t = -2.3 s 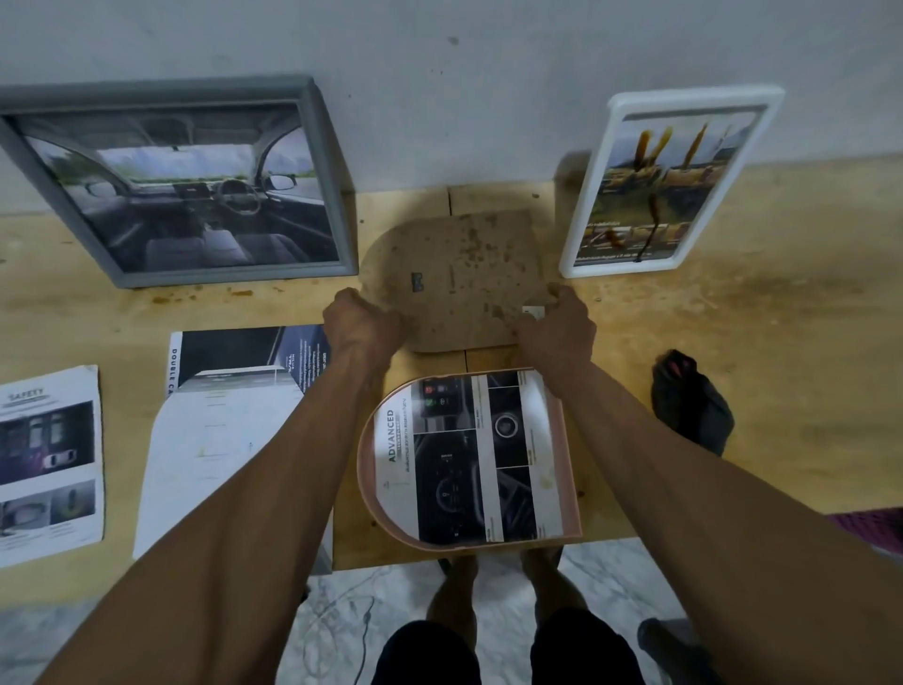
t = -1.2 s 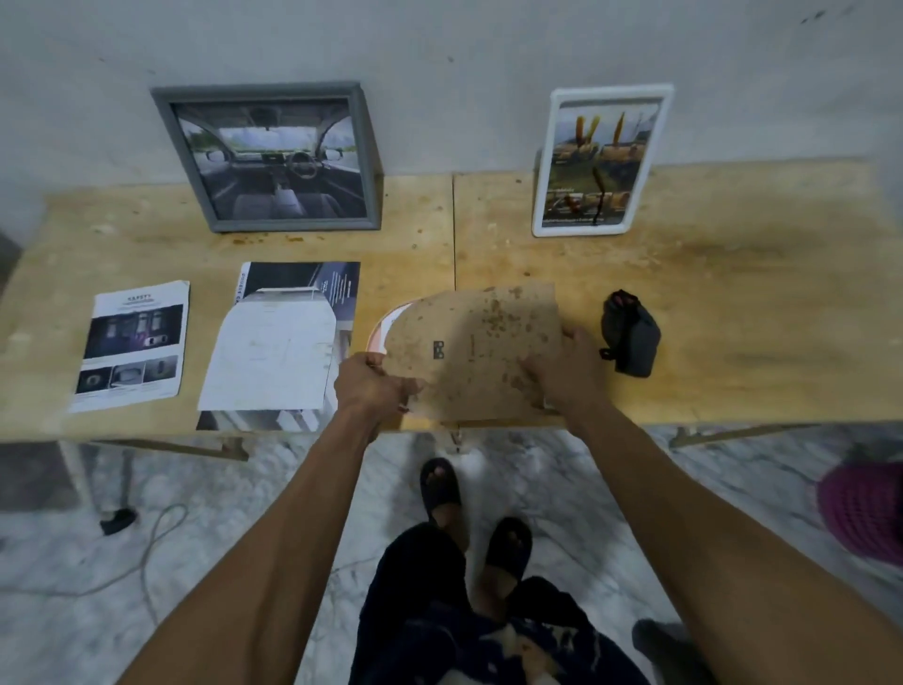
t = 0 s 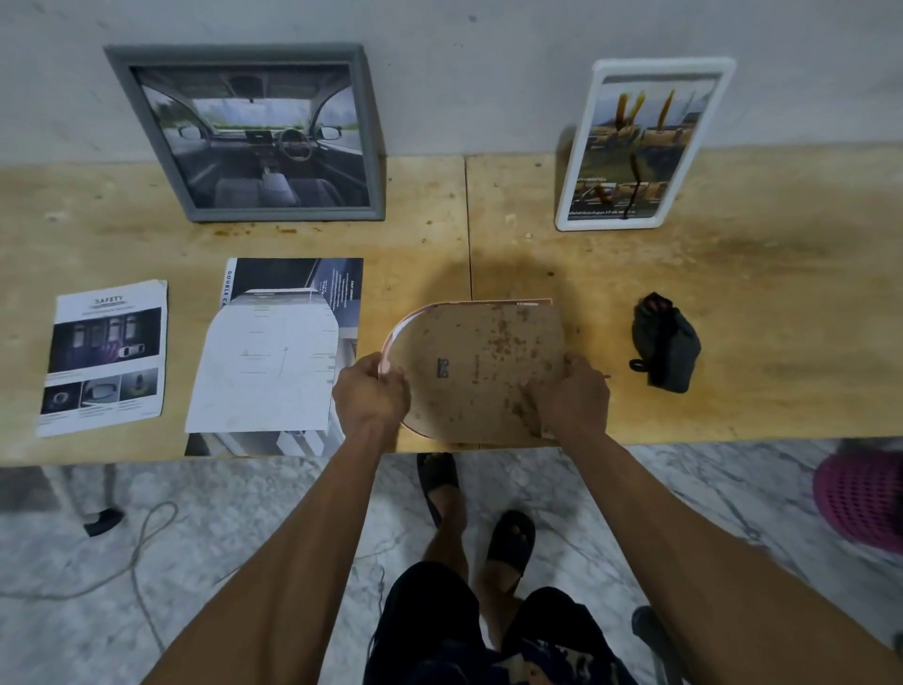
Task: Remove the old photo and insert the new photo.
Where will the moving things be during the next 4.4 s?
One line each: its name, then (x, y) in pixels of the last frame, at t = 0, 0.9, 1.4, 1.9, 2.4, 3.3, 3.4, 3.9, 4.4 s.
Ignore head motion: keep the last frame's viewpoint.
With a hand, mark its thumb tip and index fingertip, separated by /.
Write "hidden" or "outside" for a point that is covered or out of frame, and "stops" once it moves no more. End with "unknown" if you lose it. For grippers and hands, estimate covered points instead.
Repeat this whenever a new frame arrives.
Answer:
arched brown backing board: (478, 373) (472, 370) (472, 369) (473, 370) (473, 370) (475, 370) (475, 368) (472, 368) (486, 352)
pink arched picture frame: (468, 371) (469, 373) (468, 371) (470, 371) (471, 372) (471, 370) (471, 369) (468, 370) (476, 352)
left hand: (393, 369)/(383, 356) (451, 386)/(392, 366) (457, 393)/(387, 366) (460, 393)/(382, 359) (460, 405)/(391, 354) (463, 423)/(423, 343) (463, 423)/(423, 344) (444, 383)/(382, 367) (409, 331)/(390, 337)
right hand: (531, 384)/(560, 365) (518, 381)/(557, 351) (517, 388)/(555, 350) (518, 390)/(546, 321) (488, 402)/(521, 318) (501, 396)/(511, 326) (497, 401)/(509, 326) (503, 400)/(529, 351) (497, 417)/(510, 367)

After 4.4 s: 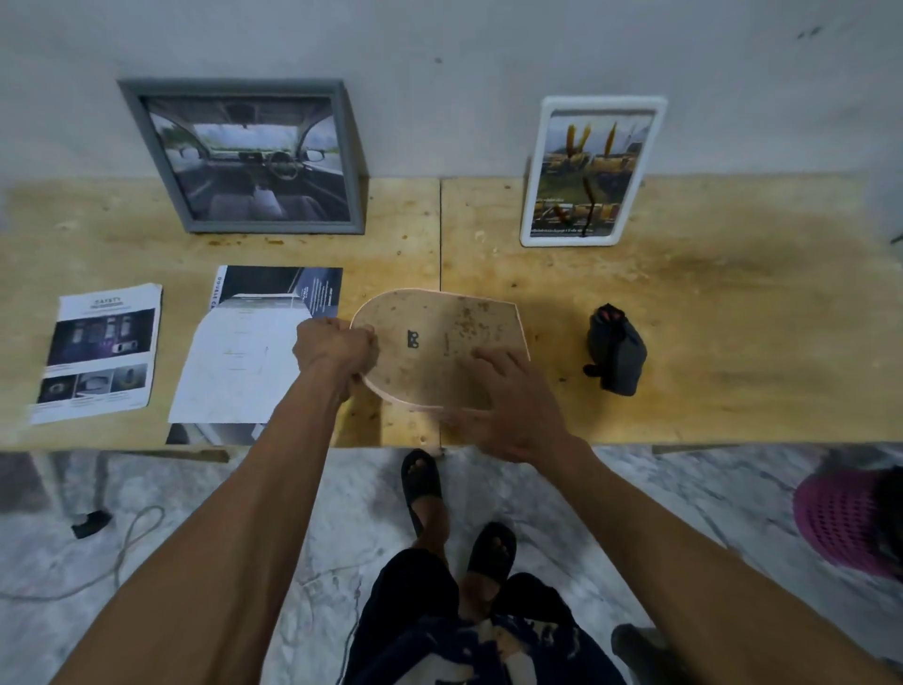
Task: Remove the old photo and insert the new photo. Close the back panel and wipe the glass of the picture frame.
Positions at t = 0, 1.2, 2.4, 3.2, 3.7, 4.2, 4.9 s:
black wiping cloth: (617, 349) (617, 349) (617, 349) (587, 327) (474, 301) (471, 300) (436, 303)
left hand: (374, 330)/(356, 335) (395, 365)/(382, 356) (398, 338)/(385, 321) (393, 348)/(387, 321) stops
right hand: (446, 408)/(464, 364) (496, 347)/(499, 329) (526, 337)/(531, 325) (596, 315)/(596, 320) (475, 322)/(475, 294) (479, 333)/(471, 299) (437, 307)/(428, 294)

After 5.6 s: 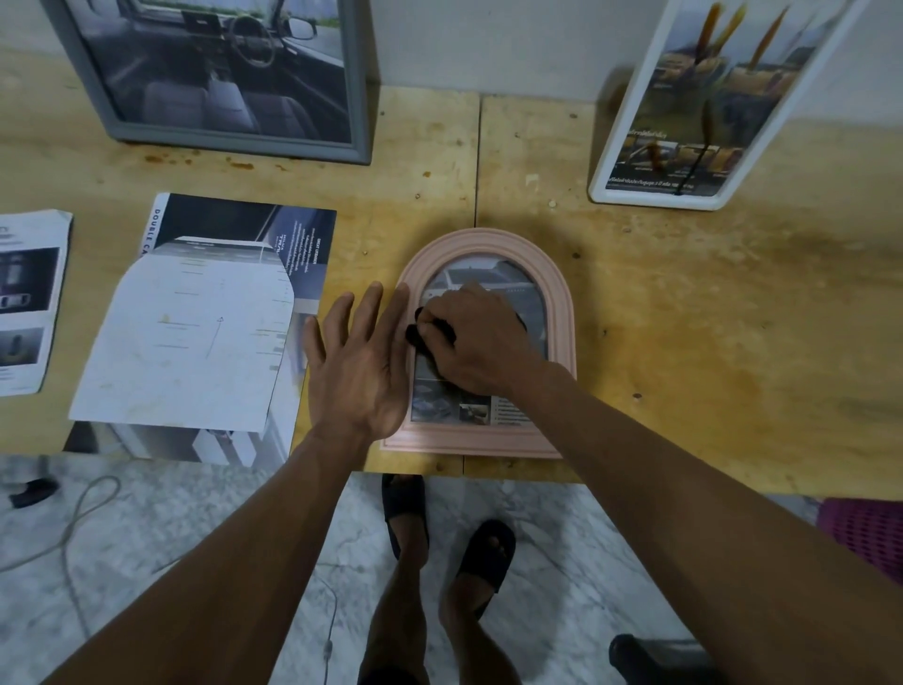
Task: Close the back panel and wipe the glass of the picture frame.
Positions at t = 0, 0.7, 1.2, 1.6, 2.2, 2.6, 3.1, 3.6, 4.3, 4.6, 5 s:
black wiping cloth: (440, 339) (487, 380) (500, 362) (476, 366) (433, 395) (468, 400) (513, 392) (446, 341) (481, 334) (478, 405) (526, 417)
right hand: (425, 320)/(434, 333) (475, 377)/(488, 387) (535, 338)/(517, 309) (475, 380)/(491, 356) (455, 416)/(429, 399) (494, 419)/(467, 409) (531, 379)/(524, 381) (457, 353)/(436, 335) (499, 347)/(484, 326) (502, 408)/(482, 401) (541, 410)/(548, 416)

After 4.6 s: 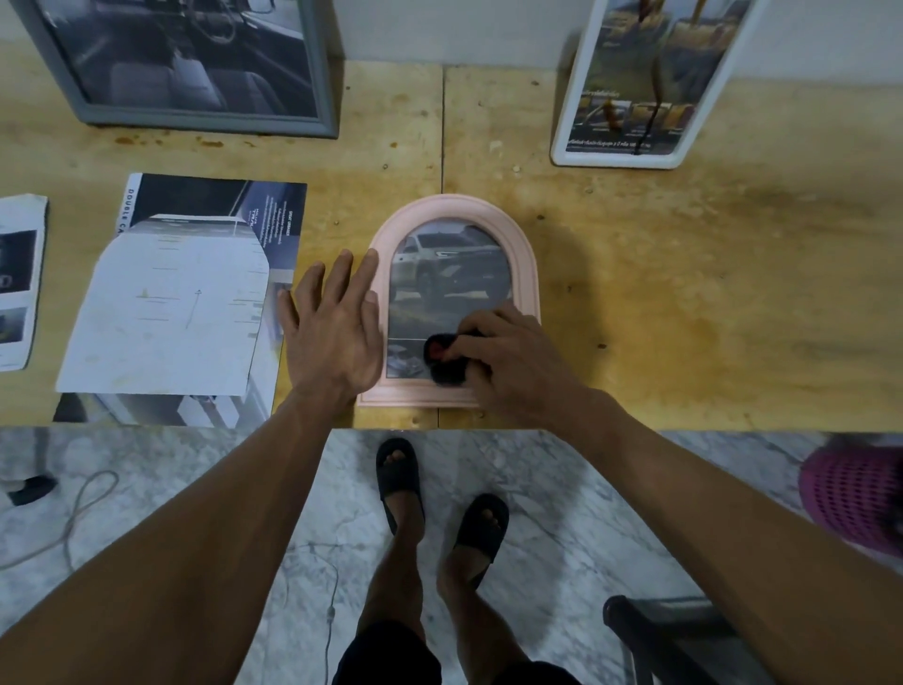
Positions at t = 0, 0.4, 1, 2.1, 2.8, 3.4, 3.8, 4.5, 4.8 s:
pink arched picture frame: (450, 302) (451, 302) (452, 302) (448, 308) (482, 161) outside outside outside outside
black wiping cloth: (449, 359) (494, 368) (595, 295) (610, 344) stops
left hand: (367, 293)/(365, 253) (368, 293)/(366, 254) (368, 295)/(366, 254) (369, 307)/(364, 299) (356, 202)/(336, 175) (346, 23)/outside (361, 27)/outside (371, 45)/outside (373, 44)/outside
right hand: (471, 360)/(453, 356) (508, 360)/(517, 367) (626, 283)/(623, 257) (526, 332)/(528, 321) (609, 234)/(630, 171) (548, 39)/(566, 16) (520, 64)/(520, 41) (519, 85)/(525, 53) (509, 81)/(523, 38)

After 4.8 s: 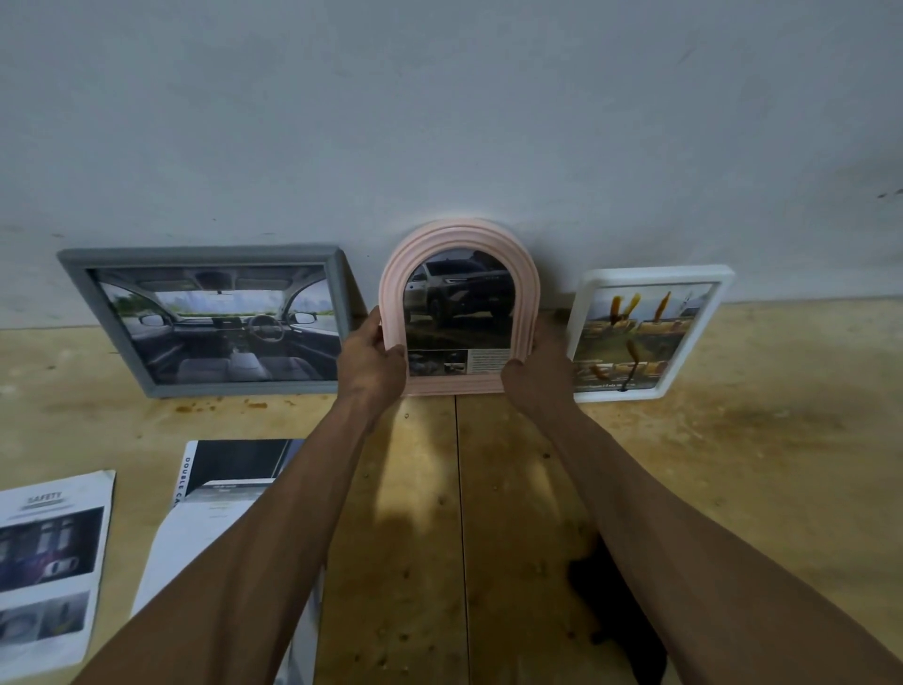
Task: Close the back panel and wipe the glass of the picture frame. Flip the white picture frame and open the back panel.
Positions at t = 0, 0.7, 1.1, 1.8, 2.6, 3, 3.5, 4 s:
white rectangular picture frame: (645, 333) (645, 333) (630, 337) (606, 373) (409, 510) (440, 563) (451, 591) (457, 591)
rectangular backing board with stand: hidden hidden hidden hidden (470, 517) (437, 576) (450, 606) (456, 605)
left hand: (397, 350)/(387, 302) (451, 384)/(446, 369) (566, 351)/(564, 339) (544, 366)/(562, 377) (326, 480)/(340, 523) (341, 583)/(341, 599) (368, 610)/(364, 646) (380, 616)/(374, 633)
right hand: (510, 370)/(518, 335) (568, 399)/(578, 373) (691, 367)/(726, 334) (709, 358)/(682, 347) (463, 583)/(432, 552) (549, 582)/(564, 546) (539, 624)/(534, 642) (540, 613)/(545, 619)

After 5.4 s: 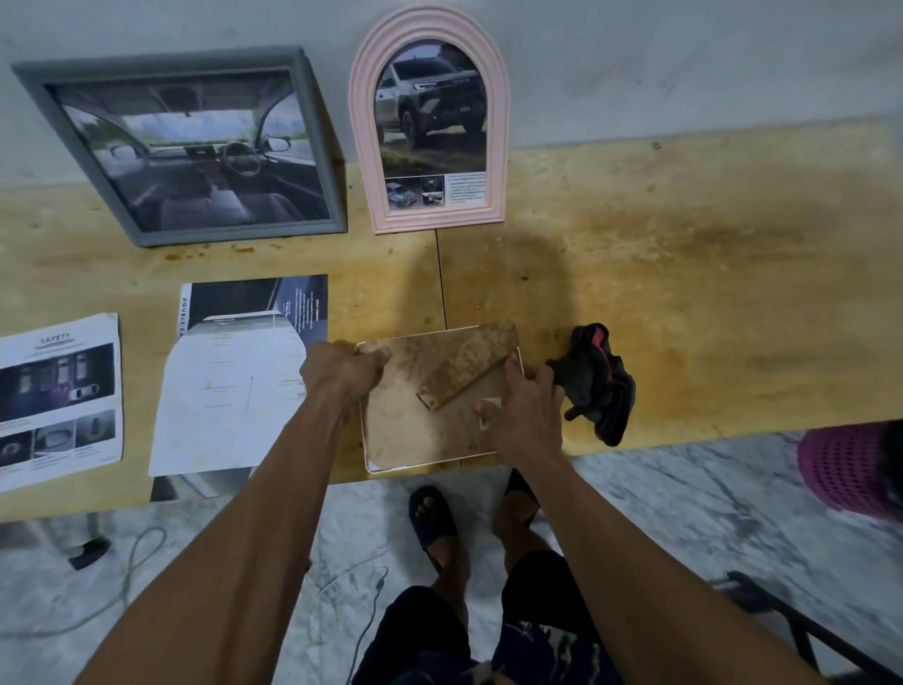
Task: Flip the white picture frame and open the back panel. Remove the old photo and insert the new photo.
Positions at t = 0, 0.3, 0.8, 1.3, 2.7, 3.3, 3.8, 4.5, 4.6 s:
rectangular backing board with stand: (443, 397) (441, 398) (440, 397) (416, 402) (558, 295) (599, 248) (595, 250) (586, 257) (586, 257)
left hand: (387, 345)/(354, 356) (392, 347)/(365, 373) (395, 377)/(367, 385) (365, 391)/(356, 389) (519, 309)/(472, 254) (526, 238)/(553, 239) (554, 261)/(538, 265) (397, 386)/(365, 369) (397, 389)/(366, 367)
right hand: (481, 398)/(515, 351) (482, 399)/(512, 355) (482, 405)/(519, 351) (512, 388)/(515, 363) (629, 288)/(647, 265) (651, 252)/(655, 245) (643, 260)/(653, 237) (474, 399)/(505, 361) (470, 407)/(503, 369)

